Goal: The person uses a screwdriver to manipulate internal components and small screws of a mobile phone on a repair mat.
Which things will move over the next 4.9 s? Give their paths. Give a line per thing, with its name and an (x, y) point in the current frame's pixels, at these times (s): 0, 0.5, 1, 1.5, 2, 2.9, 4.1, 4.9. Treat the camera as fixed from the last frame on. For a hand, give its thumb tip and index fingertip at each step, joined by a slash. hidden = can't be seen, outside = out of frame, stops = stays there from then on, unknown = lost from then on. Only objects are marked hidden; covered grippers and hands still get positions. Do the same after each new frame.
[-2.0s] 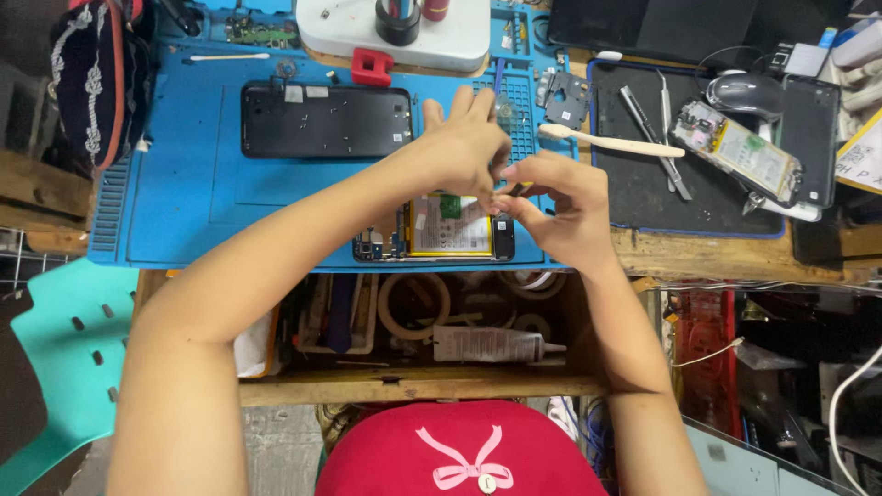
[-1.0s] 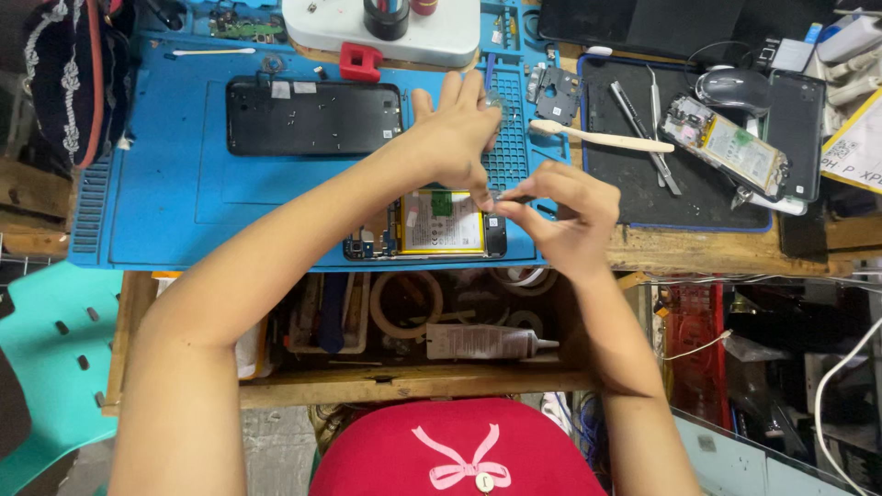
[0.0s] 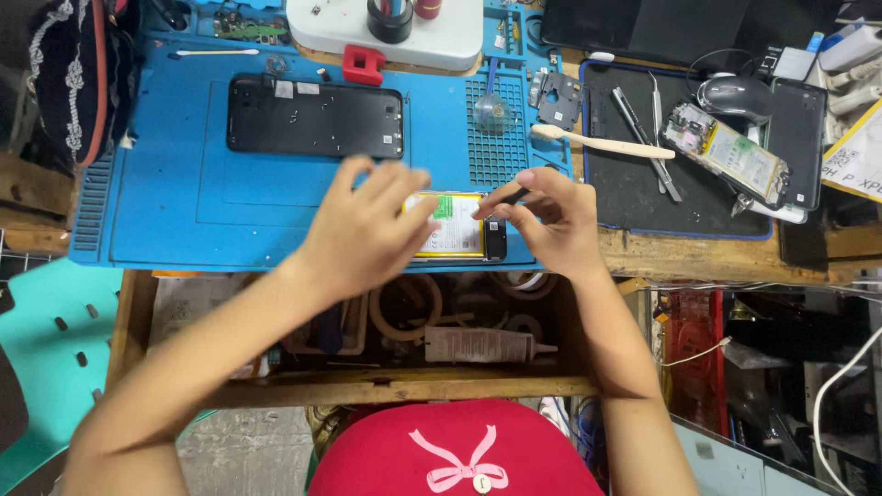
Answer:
black precision screwdriver with yellow cap: (513, 200) (513, 199) (512, 196) (517, 196) (654, 165) (612, 165) (562, 204) (561, 206)
left hand: (432, 228)/(430, 202) (435, 284)/(465, 256) stops
right hand: (502, 205)/(517, 168) (494, 208)/(522, 171) (492, 201)/(521, 167) (493, 199)/(532, 156) (654, 160)/(637, 159) (609, 152)/(598, 162) (558, 201)/(543, 197) (556, 201)/(542, 198)

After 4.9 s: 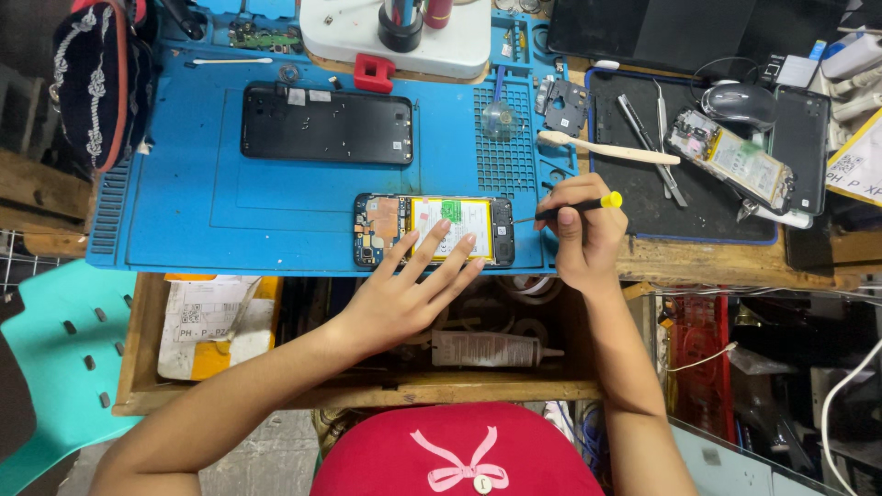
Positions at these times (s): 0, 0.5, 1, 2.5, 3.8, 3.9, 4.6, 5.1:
black precision screwdriver with yellow cap: (569, 209) (567, 208) (565, 205) (546, 205) (532, 212) (532, 207) (545, 201) (538, 207)
right hand: (565, 204)/(550, 201) (557, 201)/(551, 202) (548, 198)/(566, 182) (521, 214)/(571, 179) (512, 225)/(547, 188) (523, 211)/(550, 180) (522, 207)/(567, 173) (519, 215)/(555, 183)

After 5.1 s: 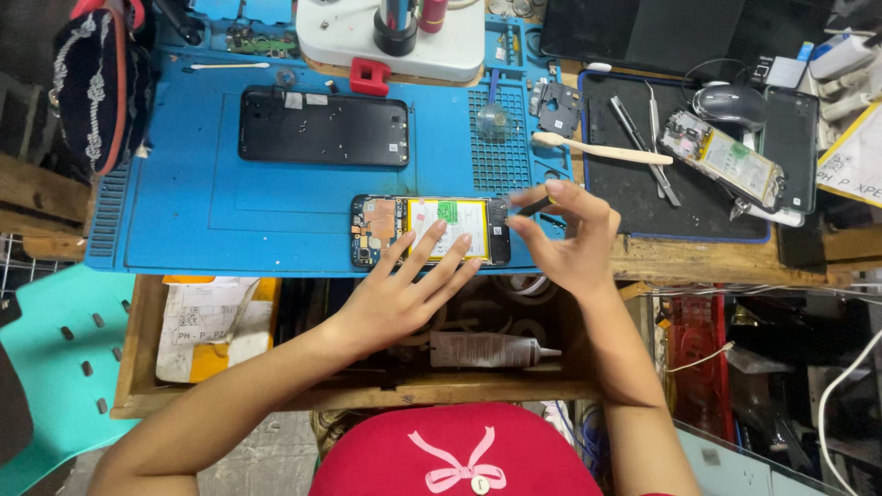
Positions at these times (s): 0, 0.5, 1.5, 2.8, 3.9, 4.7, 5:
black precision screwdriver with yellow cap: (533, 207) (535, 208) (543, 198) (620, 180) (555, 215) (546, 226) (544, 228)
right hand: (514, 216)/(549, 183) (521, 220)/(552, 182) (534, 202)/(577, 168) (605, 173)/(665, 149) (541, 213)/(590, 181) (531, 224)/(576, 200) (529, 225)/(570, 206)

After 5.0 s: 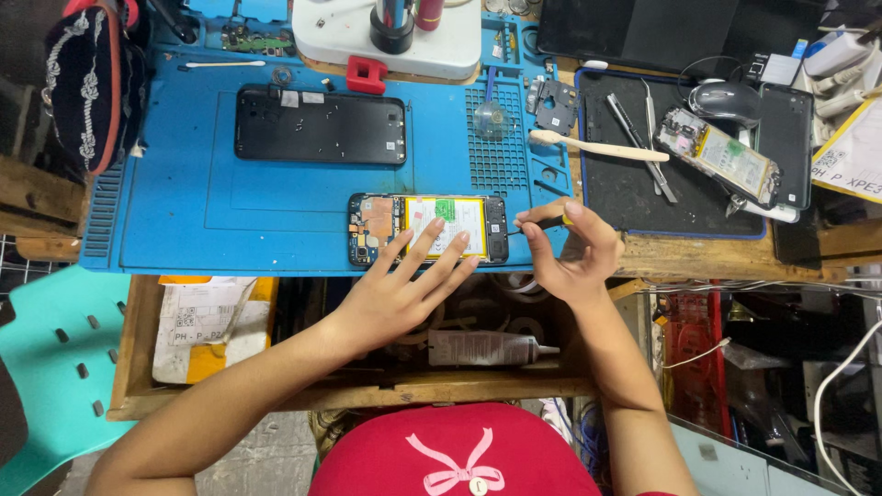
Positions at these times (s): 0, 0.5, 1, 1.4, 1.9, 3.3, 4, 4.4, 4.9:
black precision screwdriver with yellow cap: (543, 225) (531, 225) (529, 220) (529, 218) (540, 220) (529, 220) (616, 169) (609, 171) (551, 197)
right hand: (528, 222)/(569, 202) (519, 233)/(552, 206) (519, 230)/(552, 196) (522, 225)/(554, 191) (513, 222)/(567, 190) (516, 225)/(550, 191) (594, 165)/(599, 163) (588, 166)/(593, 166) (531, 204)/(534, 193)

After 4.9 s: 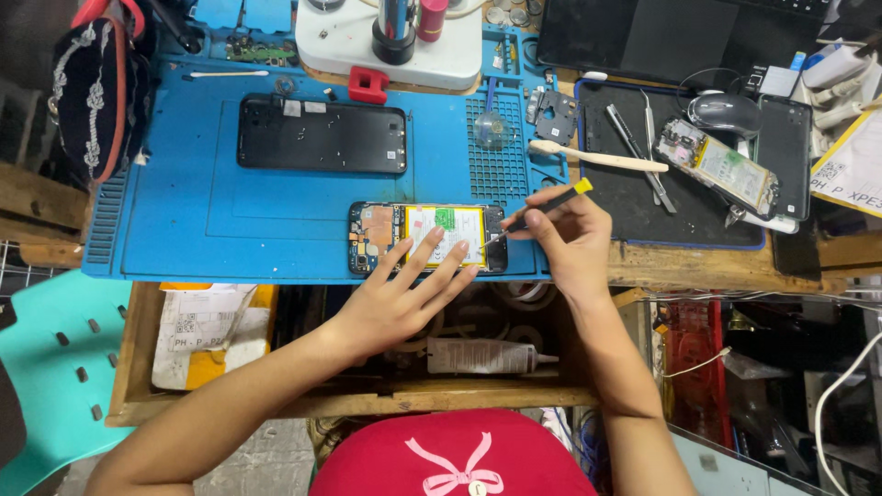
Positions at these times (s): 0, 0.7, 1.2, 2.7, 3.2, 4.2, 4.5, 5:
black precision screwdriver with yellow cap: (549, 207) (552, 204) (554, 204) (549, 228) (546, 228) (514, 220) (515, 221) (516, 230)
right hand: (528, 213)/(531, 202) (535, 207)/(538, 197) (536, 206)/(540, 197) (526, 226)/(529, 219) (522, 226)/(527, 219) (495, 229)/(536, 186) (491, 229)/(535, 188) (508, 249)/(546, 221)

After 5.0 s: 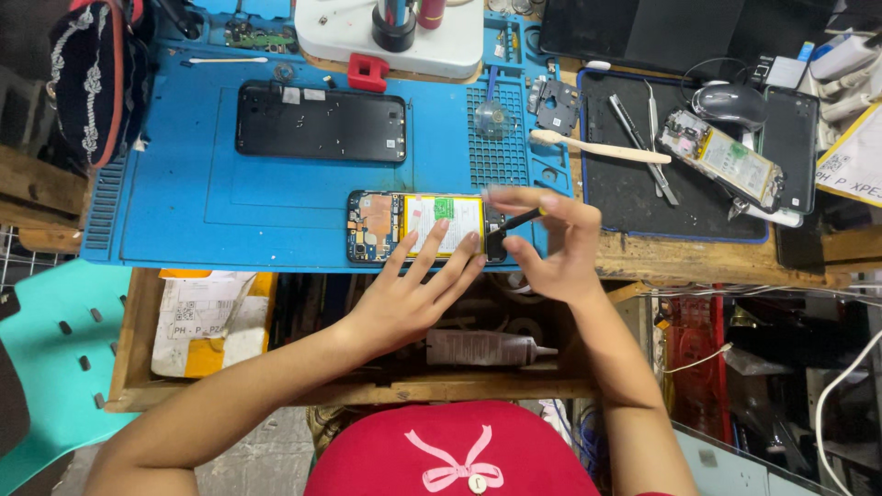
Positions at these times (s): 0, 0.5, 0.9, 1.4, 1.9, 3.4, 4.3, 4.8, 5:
black precision screwdriver with yellow cap: (518, 220) (506, 224) (506, 223) (511, 228) (515, 228) (509, 226) (615, 170) (603, 177) (622, 174)
right hand: (510, 240)/(548, 211) (501, 235)/(523, 204) (507, 241)/(524, 208) (507, 239)/(527, 210) (509, 238)/(533, 204) (509, 234)/(526, 201) (613, 164)/(605, 169) (605, 167)/(595, 175) (615, 165)/(609, 176)

